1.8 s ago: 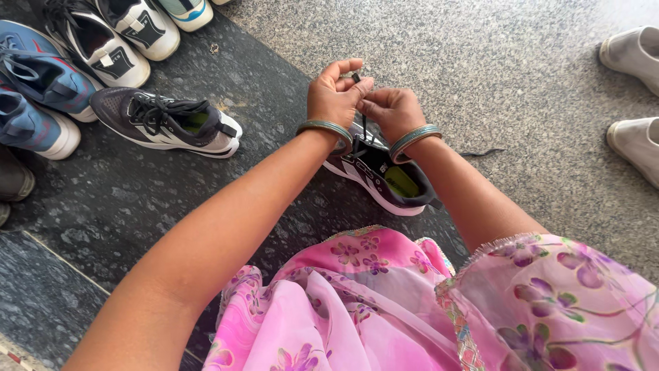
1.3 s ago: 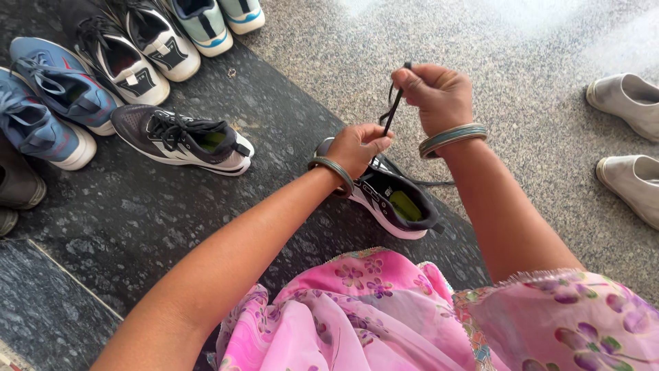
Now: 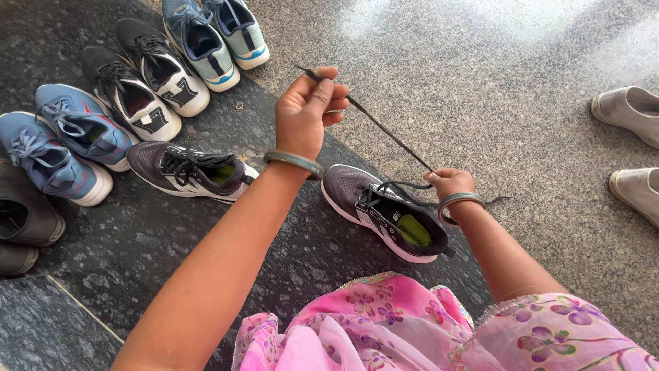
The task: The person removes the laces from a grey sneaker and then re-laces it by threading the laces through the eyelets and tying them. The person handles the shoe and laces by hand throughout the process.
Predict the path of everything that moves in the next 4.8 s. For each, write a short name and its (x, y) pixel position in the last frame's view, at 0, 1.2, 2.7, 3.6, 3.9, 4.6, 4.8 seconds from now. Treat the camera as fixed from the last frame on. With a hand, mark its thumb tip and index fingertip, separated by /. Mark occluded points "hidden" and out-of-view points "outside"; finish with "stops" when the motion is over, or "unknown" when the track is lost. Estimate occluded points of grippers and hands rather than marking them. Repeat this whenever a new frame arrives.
grey sneaker with green insole: (383, 213) (387, 211) (385, 189) (401, 171) (412, 175) (415, 169) (414, 169)
black shoelace: (391, 136) (388, 179) (366, 169) (392, 162) (409, 145) (323, 114) (329, 110)
left hand: (327, 80)/(337, 74) (373, 183)/(371, 184) (373, 201)/(369, 202) (390, 201)/(383, 211) (369, 127)/(368, 144) (152, 21)/(180, 44) (171, 24)/(202, 49)
right hand: (426, 175)/(428, 179) (390, 184)/(406, 188) (379, 210)/(385, 203) (397, 182)/(405, 176) (406, 178)/(417, 172) (407, 179)/(417, 172) (406, 184)/(413, 172)

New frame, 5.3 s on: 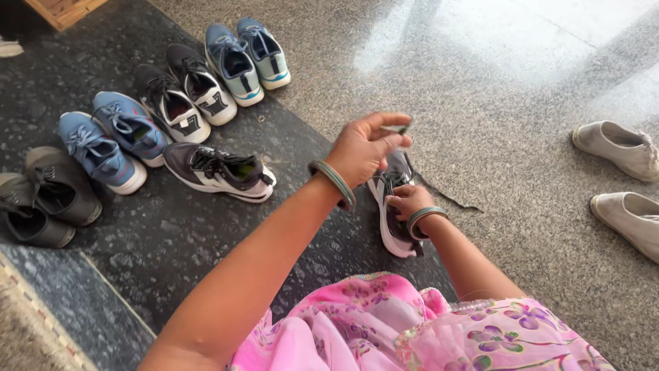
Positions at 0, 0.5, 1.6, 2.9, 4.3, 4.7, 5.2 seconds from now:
grey sneaker with green insole: (395, 202) (392, 237) (392, 237) (392, 237) (372, 201) (369, 211) (366, 208)
black shoelace: (406, 167) (419, 232) (443, 289) (419, 286) (367, 178) (376, 185) (379, 189)
left hand: (400, 135)/(409, 124) (440, 131)/(447, 121) (477, 200)/(466, 188) (451, 173)/(426, 177) (349, 164)/(346, 165) (375, 197)/(372, 199) (376, 197)/(371, 198)
right hand: (390, 199)/(394, 193) (447, 137)/(435, 139) (484, 187)/(482, 183) (461, 147)/(475, 147) (387, 193)/(386, 187) (389, 196)/(384, 197) (388, 192)/(381, 197)

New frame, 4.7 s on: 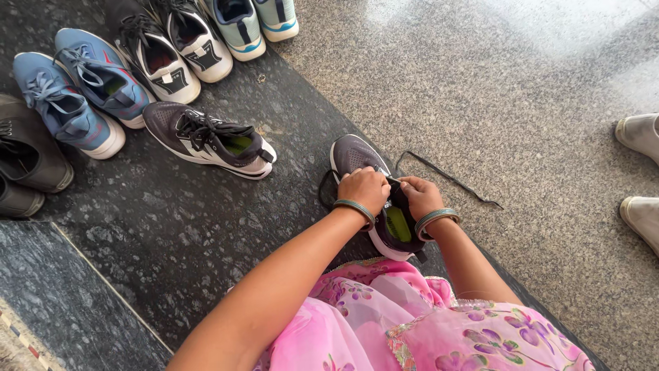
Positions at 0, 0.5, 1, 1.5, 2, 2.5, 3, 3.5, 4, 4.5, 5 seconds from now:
grey sneaker with green insole: (379, 200) (377, 198) (378, 199) (376, 204) (378, 205) (375, 207) (377, 206) (378, 261) stops
black shoelace: (391, 175) (393, 178) (412, 178) (457, 185) (418, 170) (418, 170) (410, 177) (375, 182) (407, 201) (397, 231) (419, 241)
left hand: (388, 188)/(384, 189) (389, 187)/(383, 187) (388, 200)/(364, 167) (391, 210)/(356, 176) (372, 175)/(371, 168) (383, 187)/(382, 190) (389, 170)/(385, 173) (413, 133)/(401, 133) (434, 127)/(422, 127) (513, 121)/(490, 114) (550, 168)/(521, 158)
right hand: (402, 185)/(395, 185) (401, 180)/(393, 184) (458, 161)/(451, 163) (650, 152)/(634, 152) (393, 223)/(404, 202) (400, 216)/(395, 198) (396, 214)/(395, 191) (450, 124)/(447, 102) outside (448, 131)/(446, 130) (484, 151)/(478, 128)

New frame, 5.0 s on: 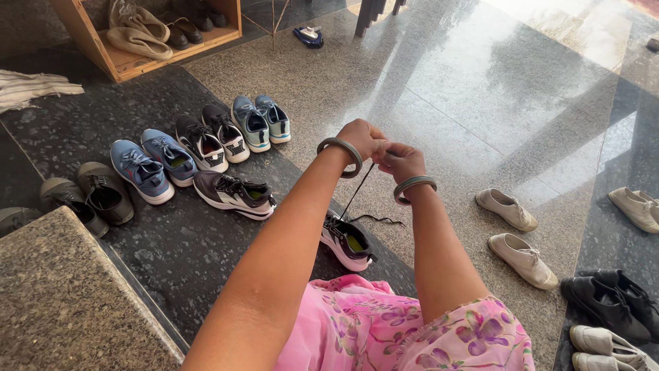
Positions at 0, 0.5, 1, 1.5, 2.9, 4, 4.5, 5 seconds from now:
grey sneaker with green insole: (342, 240) (342, 240) (342, 240) (342, 240) (353, 200) stops
left hand: (391, 145)/(387, 148) (386, 135)/(380, 148) (389, 158)/(389, 161) (375, 138)/(376, 136) (350, 198)/(349, 193) (348, 206)/(350, 204) stops
right hand: (380, 155)/(378, 148) (426, 122)/(375, 134) (428, 127)/(381, 139) (417, 140)/(384, 144) (356, 210)/(369, 195) (354, 217)/(356, 212) stops

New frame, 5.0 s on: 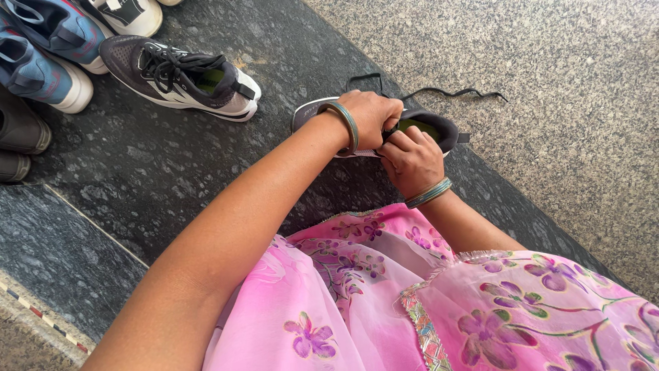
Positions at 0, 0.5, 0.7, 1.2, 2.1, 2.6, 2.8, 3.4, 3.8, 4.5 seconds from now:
grey sneaker with green insole: (379, 129) (379, 129) (379, 129) (380, 128) (380, 127) (380, 121) (382, 116) (389, 94) outside hidden
black shoelace: (389, 101) (389, 100) (389, 100) (393, 101) (391, 102) (387, 105) (388, 99) (396, 85) outside hidden
left hand: (377, 136)/(384, 126) (371, 134)/(380, 124) (372, 134)/(379, 125) (376, 125)/(381, 117) (371, 138)/(378, 130) (375, 123)/(360, 119) (384, 138)/(363, 128) (395, 115)/(381, 115) outside unknown
right hand: (381, 157)/(380, 152) (384, 158)/(379, 153) (386, 158)/(380, 153) (384, 153)/(388, 151) (383, 154)/(385, 149) (383, 137)/(389, 129) (385, 136)/(387, 126) (406, 115)/(410, 105) outside unknown

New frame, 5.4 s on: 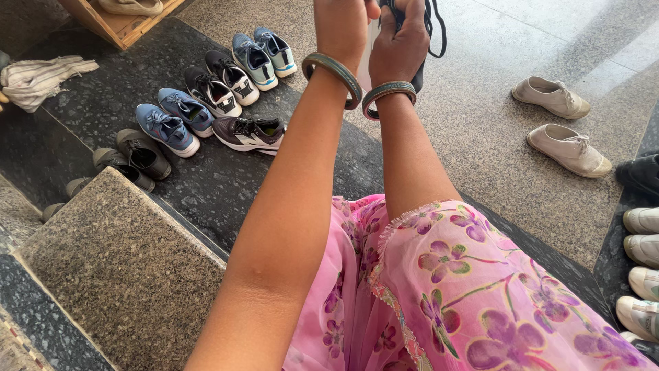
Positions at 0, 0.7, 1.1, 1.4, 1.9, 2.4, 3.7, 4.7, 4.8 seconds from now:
grey sneaker with green insole: (408, 26) (439, 30) outside outside (342, 3) outside outside outside outside
black shoelace: (439, 29) (347, 18) outside outside (353, 2) outside outside outside outside
left hand: outside/(368, 3) outside outside/(333, 4) outside/(331, 6) outside/(307, 22) outside/(312, 14) outside (410, 8)/(407, 3) (409, 6)/(406, 0)
right hand: (388, 7)/(394, 5) (428, 46)/(437, 44) (397, 15)/(399, 5) (356, 27)/(356, 8) (345, 43)/(379, 44) outside outside outside (436, 2)/outside

